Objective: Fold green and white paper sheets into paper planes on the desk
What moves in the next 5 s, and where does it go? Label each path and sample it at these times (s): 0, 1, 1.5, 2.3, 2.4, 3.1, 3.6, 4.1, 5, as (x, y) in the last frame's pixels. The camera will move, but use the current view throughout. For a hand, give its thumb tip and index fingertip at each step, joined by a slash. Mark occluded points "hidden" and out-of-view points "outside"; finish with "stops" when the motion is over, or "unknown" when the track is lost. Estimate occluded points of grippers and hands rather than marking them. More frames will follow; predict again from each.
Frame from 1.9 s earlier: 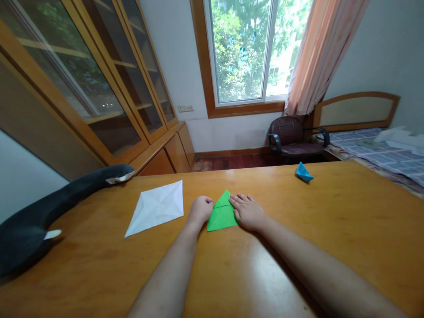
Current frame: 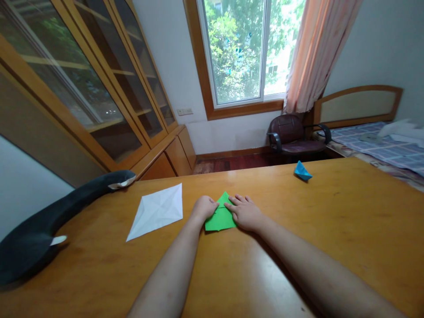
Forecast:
green paper sheet: (221, 216) (227, 218) (225, 217) (228, 217) (229, 217) (233, 207) (238, 199) (236, 201) (236, 205)
right hand: (232, 213)/(224, 204) (232, 211)/(226, 198) (231, 212)/(226, 200) (235, 212)/(233, 215) (236, 212)/(234, 215) (232, 214)/(236, 211) (237, 211)/(239, 213) (236, 209)/(239, 211) (238, 204)/(240, 206)

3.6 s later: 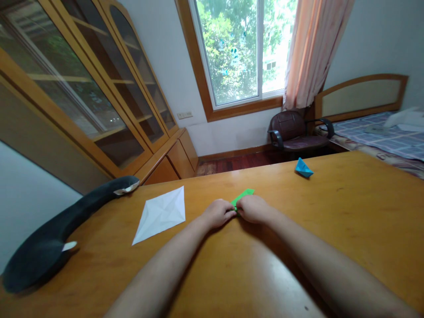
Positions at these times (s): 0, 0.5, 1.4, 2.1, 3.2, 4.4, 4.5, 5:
left hand: (236, 214)/(234, 216) (237, 212)/(234, 216) (234, 210)/(235, 213) (234, 209)/(235, 213) (228, 209)/(229, 213) (239, 218)/(243, 208) (240, 217)/(243, 208) (240, 215)/(237, 216)
right hand: (239, 211)/(241, 213) (238, 209)/(242, 211) (240, 204)/(242, 206) (241, 204)/(243, 206) (241, 203)/(242, 205) (242, 204)/(243, 205) stops

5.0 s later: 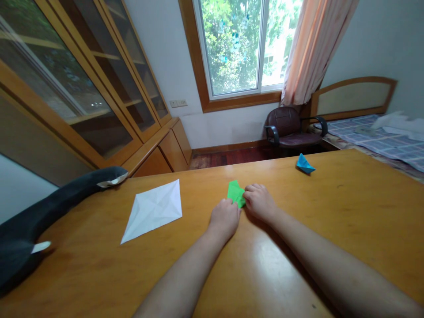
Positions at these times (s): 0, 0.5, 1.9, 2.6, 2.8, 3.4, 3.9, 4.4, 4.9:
green paper sheet: (237, 194) (235, 194) (238, 204) stops
left hand: (240, 210)/(236, 211) (241, 206)/(237, 207) (240, 209)/(235, 196) (240, 210)/(236, 196) (241, 209)/(237, 196) (249, 220)/(238, 195) (252, 222)/(238, 195) (255, 225)/(237, 195) unknown
right hand: (246, 199)/(246, 203) (242, 202)/(240, 203) (240, 204)/(233, 196) stops

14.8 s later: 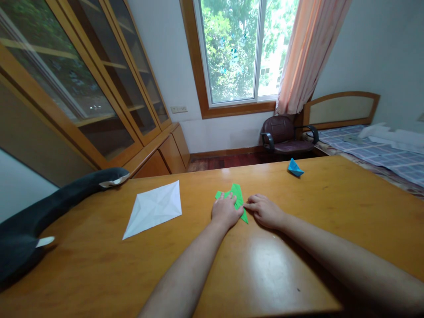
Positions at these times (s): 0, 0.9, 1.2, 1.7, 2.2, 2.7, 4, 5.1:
green paper sheet: (238, 201) (238, 200) (238, 200) (239, 200) (238, 200) (238, 200) (231, 201) (230, 198)
right hand: (253, 210)/(241, 209) (252, 211)/(243, 208) (252, 210)/(242, 204) (251, 209)/(242, 202) (247, 202)/(241, 197) (243, 191)/(240, 188) (241, 204)/(240, 206) (239, 205)/(240, 208)

